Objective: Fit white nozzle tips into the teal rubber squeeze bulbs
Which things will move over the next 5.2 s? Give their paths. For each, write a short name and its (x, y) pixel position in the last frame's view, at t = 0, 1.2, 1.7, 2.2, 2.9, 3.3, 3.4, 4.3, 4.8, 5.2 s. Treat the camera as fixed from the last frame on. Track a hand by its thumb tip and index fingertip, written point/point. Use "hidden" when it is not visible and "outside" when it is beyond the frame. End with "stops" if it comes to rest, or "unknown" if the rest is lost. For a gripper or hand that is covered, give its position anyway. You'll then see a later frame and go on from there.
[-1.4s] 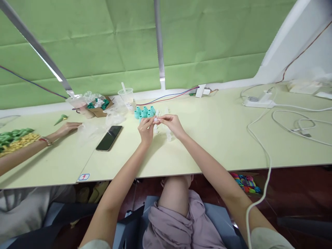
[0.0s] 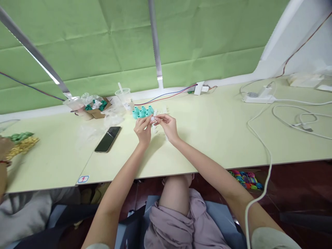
white plastic cap: (154, 120) (153, 120) (155, 120) (156, 122) (155, 120) (155, 120) (155, 120) hidden hidden (184, 120)
left hand: (152, 119)/(153, 115) (152, 120)/(152, 116) (155, 121)/(154, 117) (155, 122)/(156, 119) (155, 120)/(155, 116) (156, 120)/(155, 117) (156, 120)/(156, 117) (135, 119)/(135, 116) (137, 121)/(139, 118) (138, 120)/(141, 118)
right hand: (155, 117)/(155, 118) (154, 117)/(155, 119) (156, 119)/(157, 117) (155, 122)/(159, 121) (157, 116)/(157, 116) (158, 118)/(156, 119) (158, 117)/(156, 119) (186, 118)/(185, 118) (168, 118)/(167, 119) unknown

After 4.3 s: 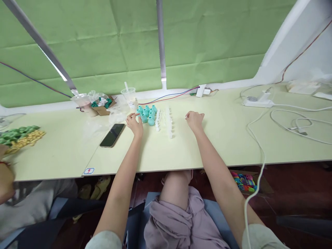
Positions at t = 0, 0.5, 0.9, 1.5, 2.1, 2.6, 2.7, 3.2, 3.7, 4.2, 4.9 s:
white nozzle tip: (171, 136) (171, 136) (171, 136) (171, 136) (171, 136) (171, 136) (170, 135) (167, 128) (163, 122) (163, 120) (164, 118)
left hand: (139, 117)/(140, 114) (141, 118)/(143, 116) (143, 118)/(145, 116) (155, 122)/(155, 119) (157, 130)/(158, 128) (166, 134)/(165, 126) (170, 137)/(169, 129) (169, 129)/(167, 125) (165, 124)/(163, 120) (165, 123)/(163, 118) (163, 119)/(163, 114)
right hand: (188, 118)/(187, 118) (171, 117)/(170, 118) unknown

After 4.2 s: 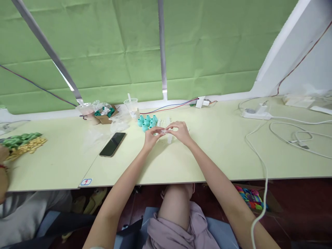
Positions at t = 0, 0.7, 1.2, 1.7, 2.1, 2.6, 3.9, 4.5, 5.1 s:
white nozzle tip: (163, 131) (164, 129) (163, 130) (164, 131) (163, 129) (163, 131) (169, 124) (170, 124) (161, 121)
left hand: (166, 134)/(164, 129) (164, 130)/(163, 125) (162, 128)/(161, 126) (162, 129)/(163, 128) (160, 127)/(162, 127) (162, 130)/(162, 129) (171, 121)/(171, 120) (170, 122)/(172, 122) (163, 120)/(161, 120)
right hand: (165, 130)/(165, 131) (165, 129)/(164, 129) (163, 132)/(161, 128) (164, 132)/(162, 130) (164, 131)/(161, 128) (164, 134)/(160, 129) (172, 125)/(170, 122) (172, 123)/(171, 123) (186, 129)/(185, 125)

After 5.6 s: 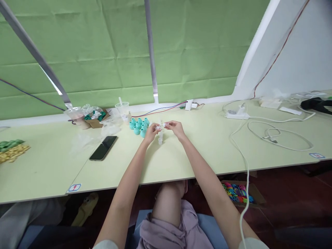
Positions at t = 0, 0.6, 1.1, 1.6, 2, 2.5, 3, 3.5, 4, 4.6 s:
white plastic cap: (164, 125) (164, 127) (166, 129) (167, 128) (168, 130) (174, 122) (167, 123) (170, 125) (169, 129) (169, 129)
white nozzle tip: (159, 128) (160, 128) (163, 129) (165, 128) (166, 130) (172, 121) (165, 123) (171, 124) (171, 128) (171, 128)
teal rubber squeeze bulb: (143, 133) (143, 133) (143, 133) (143, 133) (143, 133) (144, 133) (151, 124) (159, 128) (160, 131) (160, 131)
left hand: (161, 129)/(160, 127) (163, 128)/(163, 128) (165, 130)/(164, 131) (165, 130)/(164, 129) (163, 131)/(160, 124) (146, 132)/(142, 130) (150, 121)/(153, 119) (163, 128)/(162, 126) (164, 132)/(164, 129) (164, 132)/(163, 122)
right hand: (164, 124)/(165, 124) (164, 126)/(164, 125) (165, 129)/(166, 128) (166, 127)/(165, 125) (167, 127)/(166, 127) (174, 120)/(172, 119) (168, 123)/(167, 122) (166, 125)/(165, 124) (166, 130)/(165, 128) (166, 130)/(165, 128)

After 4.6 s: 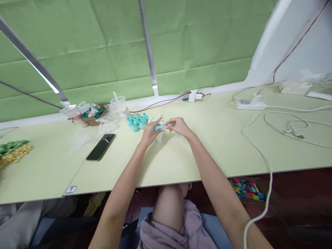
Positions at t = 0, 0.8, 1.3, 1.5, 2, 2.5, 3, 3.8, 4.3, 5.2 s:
white plastic cap: (168, 126) (165, 129) (158, 119) (151, 116) (175, 114) (177, 112) (179, 109) (189, 109) (194, 110) (194, 110)
white nozzle tip: (170, 124) (165, 120) (162, 116) (151, 111) (178, 108) (180, 106) (182, 104) (190, 105) (195, 106) (195, 106)
teal rubber squeeze bulb: (158, 128) (160, 130) (153, 123) (156, 124) (174, 121) (175, 119) (178, 117) (193, 116) stops
white plastic cap: hidden hidden hidden hidden (160, 140) (160, 140) (160, 140) (160, 140) (160, 141) (141, 120)
left hand: (163, 129)/(162, 117) (165, 132)/(165, 120) (159, 122)/(155, 110) (155, 118)/(155, 110) (127, 118)/(122, 114) (126, 122)/(124, 121) (129, 122)/(128, 121) (128, 126)/(128, 120) (134, 121)/(132, 118) (141, 121)/(141, 118)
right hand: (165, 127)/(163, 125) (164, 130)/(163, 128) (161, 122)/(162, 110) (158, 124)/(157, 113) (173, 118)/(172, 118) (176, 117)/(174, 118) (177, 114)/(178, 113) (189, 116)/(195, 107) (157, 139)/(157, 136) (149, 132)/(149, 129)

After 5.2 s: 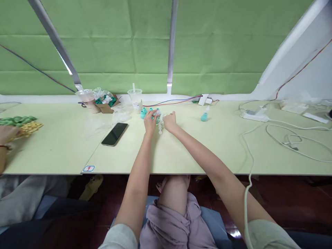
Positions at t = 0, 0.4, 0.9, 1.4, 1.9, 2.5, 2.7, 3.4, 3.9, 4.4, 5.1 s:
white plastic cap: (157, 113) (152, 113) (152, 115) (176, 123) (179, 124) (180, 124) (180, 123) (181, 121) (179, 125) (194, 117) (200, 122)
left hand: (158, 114)/(158, 111) (153, 113)/(153, 110) (155, 114)/(155, 111) (178, 124)/(179, 120) (182, 126)/(182, 123) (184, 123)/(183, 122) (182, 122)/(182, 120) (183, 124)/(184, 118) (182, 125)/(182, 121) (154, 112)/(152, 111) (156, 115)/(155, 113)

